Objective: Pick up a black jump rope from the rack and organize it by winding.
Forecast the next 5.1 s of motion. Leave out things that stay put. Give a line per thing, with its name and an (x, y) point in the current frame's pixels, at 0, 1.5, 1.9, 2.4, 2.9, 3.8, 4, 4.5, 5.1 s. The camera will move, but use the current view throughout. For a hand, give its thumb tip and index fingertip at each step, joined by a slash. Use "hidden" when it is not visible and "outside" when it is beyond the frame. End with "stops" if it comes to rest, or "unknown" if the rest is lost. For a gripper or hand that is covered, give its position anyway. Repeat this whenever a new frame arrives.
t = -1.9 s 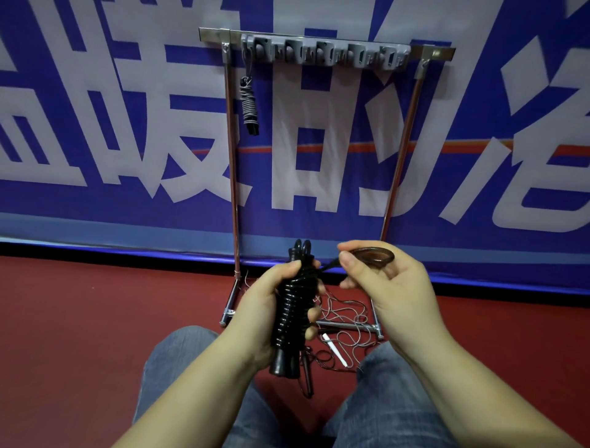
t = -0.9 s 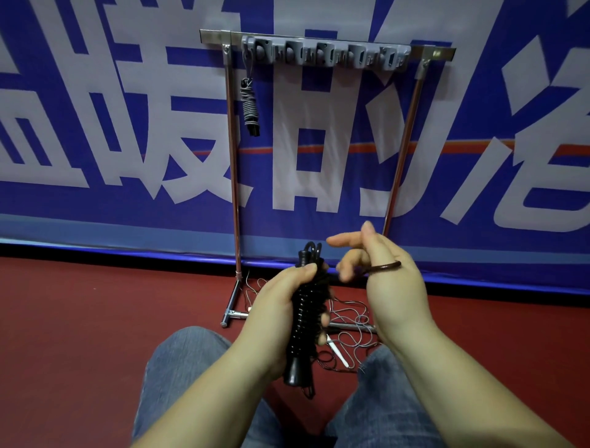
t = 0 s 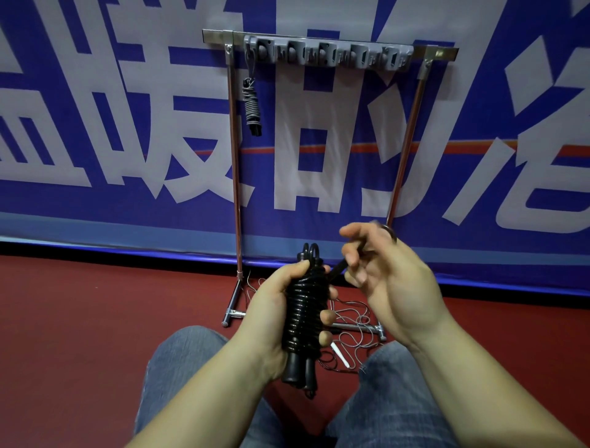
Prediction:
black jump rope: (304, 314) (296, 320) (298, 319) (294, 316) (294, 316) (296, 316) (322, 287) (324, 219) (301, 135)
left hand: (316, 263)/(338, 274) (306, 260)/(339, 285) (312, 258)/(344, 280) (309, 255)/(344, 273) (321, 265)/(334, 273) (334, 287)/(336, 258) (336, 246)/(340, 229) (333, 166)/(336, 175) (307, 77)/(309, 81)
right hand: (363, 215)/(335, 231) (324, 268)/(321, 247) (331, 263)/(328, 255) (322, 251)/(314, 248) (320, 264)/(332, 251) (360, 211)/(354, 226) (351, 204)/(344, 220) (327, 161)/(326, 156) (310, 73)/(306, 69)

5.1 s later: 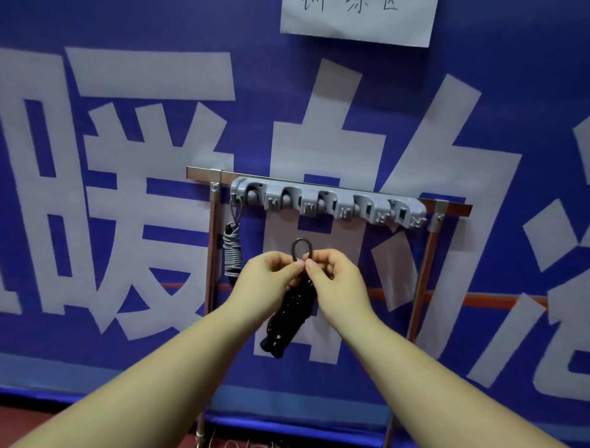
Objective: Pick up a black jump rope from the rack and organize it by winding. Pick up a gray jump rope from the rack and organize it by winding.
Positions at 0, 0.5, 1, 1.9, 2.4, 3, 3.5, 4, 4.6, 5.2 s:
black jump rope: (291, 312) (265, 242) (267, 251) (251, 261) hidden hidden hidden hidden hidden hidden
left hand: (302, 262)/(305, 270) (264, 200)/(272, 207) (264, 219)/(264, 210) outside outside outside outside (256, 437)/(261, 434) outside/(300, 434) outside
right hand: (306, 260)/(302, 258) (278, 197)/(273, 200) (276, 215)/(275, 210) outside outside outside outside outside outside/(293, 444) (318, 426)/(315, 428)

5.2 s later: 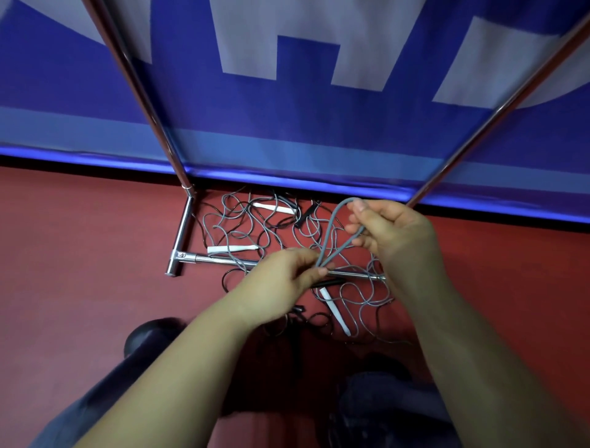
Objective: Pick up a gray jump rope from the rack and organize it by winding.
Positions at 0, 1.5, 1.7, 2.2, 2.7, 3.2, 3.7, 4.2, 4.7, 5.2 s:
gray jump rope with black handles: (332, 240) (349, 235) (341, 232) (304, 259) (347, 246) (327, 260) (342, 260) (318, 266) (320, 266) (333, 263)
left hand: (332, 269)/(328, 280) (337, 262)/(344, 270) (331, 259)/(336, 268) (283, 207)/(300, 210) (284, 230)/(291, 236) (286, 214)/(304, 214) (296, 248)/(304, 250) (288, 221)/(296, 226) (285, 229)/(301, 235) (315, 243)/(323, 250)
right hand: (351, 199)/(347, 203) (364, 205)/(350, 207) (357, 200)/(340, 203) (294, 240)/(291, 254) (355, 207)/(339, 209) (319, 221)/(310, 234) (360, 196)/(346, 198) (310, 232)/(296, 238) (316, 241)/(302, 229) (330, 218)/(317, 219)

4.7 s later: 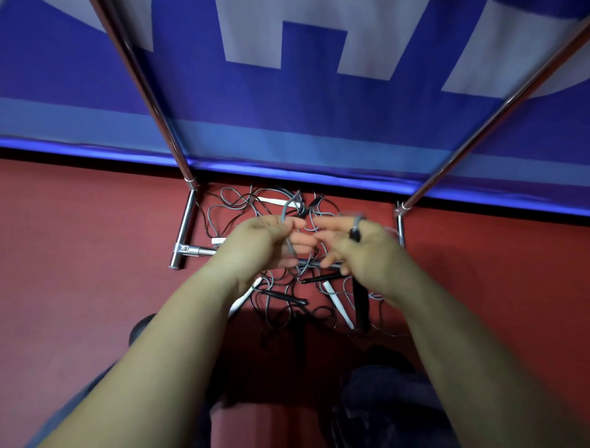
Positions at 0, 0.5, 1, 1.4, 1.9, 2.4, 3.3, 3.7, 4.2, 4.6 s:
gray jump rope with black handles: (327, 259) (340, 255) (342, 257) (324, 258) (343, 257) (328, 258) (341, 261) (325, 263) (340, 261) (320, 264)
left hand: (292, 221)/(308, 227) (322, 236)/(330, 242) (333, 259)/(331, 266) (272, 186)/(284, 189) (323, 243)/(324, 263) (264, 176)/(297, 189) (318, 251)/(333, 248) (289, 207)/(296, 204) (322, 258)/(333, 259) (295, 206)/(302, 209)
right hand: (323, 233)/(310, 221) (338, 209)/(325, 211) (350, 201)/(335, 195) (306, 255)/(301, 265) (351, 206)/(340, 200) (318, 232)/(309, 245) (345, 203)/(335, 206) (309, 242)/(298, 243) (344, 202)/(330, 204) (314, 246)/(307, 249)

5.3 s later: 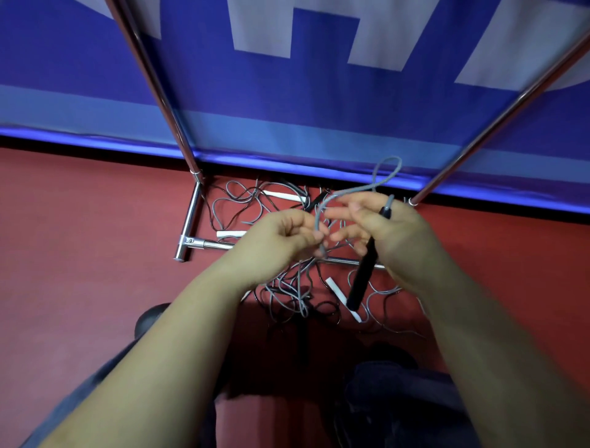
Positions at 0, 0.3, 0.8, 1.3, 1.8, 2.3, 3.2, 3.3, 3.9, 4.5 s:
gray jump rope with black handles: (341, 254) (330, 251) (344, 253) (330, 259) (337, 259) (334, 265) (335, 262) (330, 262) (325, 269) (341, 239)
left hand: (320, 237)/(328, 239) (295, 187)/(306, 183) (329, 249)/(341, 249) (296, 192)/(308, 189) (324, 214)/(337, 230) (329, 245)/(339, 244) (354, 270)/(351, 274) (344, 264)/(347, 268) (341, 270)/(340, 272) (352, 279)/(338, 285)
right hand: (345, 205)/(328, 201) (318, 234)/(312, 242) (359, 189)/(342, 190) (314, 242)/(308, 251) (336, 204)/(327, 212) (340, 199)/(327, 202) (350, 183)/(341, 195) (355, 179)/(333, 204) unknown

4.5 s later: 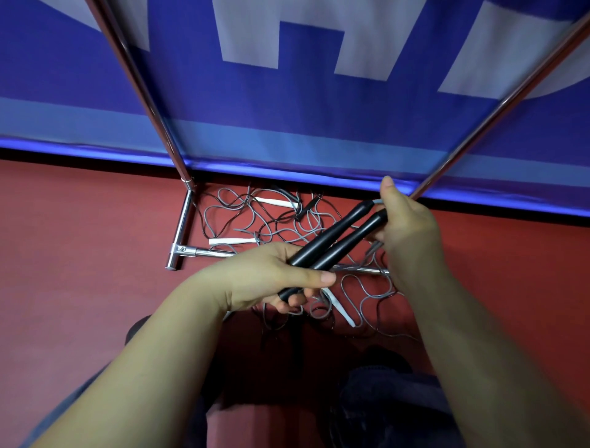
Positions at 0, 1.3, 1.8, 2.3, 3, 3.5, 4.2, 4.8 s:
gray jump rope with black handles: (330, 248) (245, 198) (311, 300) (318, 245) (332, 216) (297, 235) (337, 242) (297, 256)
left hand: (341, 286)/(327, 293) (266, 202)/(267, 208) unknown
right hand: (381, 176)/(375, 210) (289, 248)/(305, 274) (305, 250)/(316, 254) (332, 188)/(324, 207) (372, 169)/(334, 194) (260, 271)/(280, 293) (310, 222)/(313, 267) (276, 257)/(281, 263)

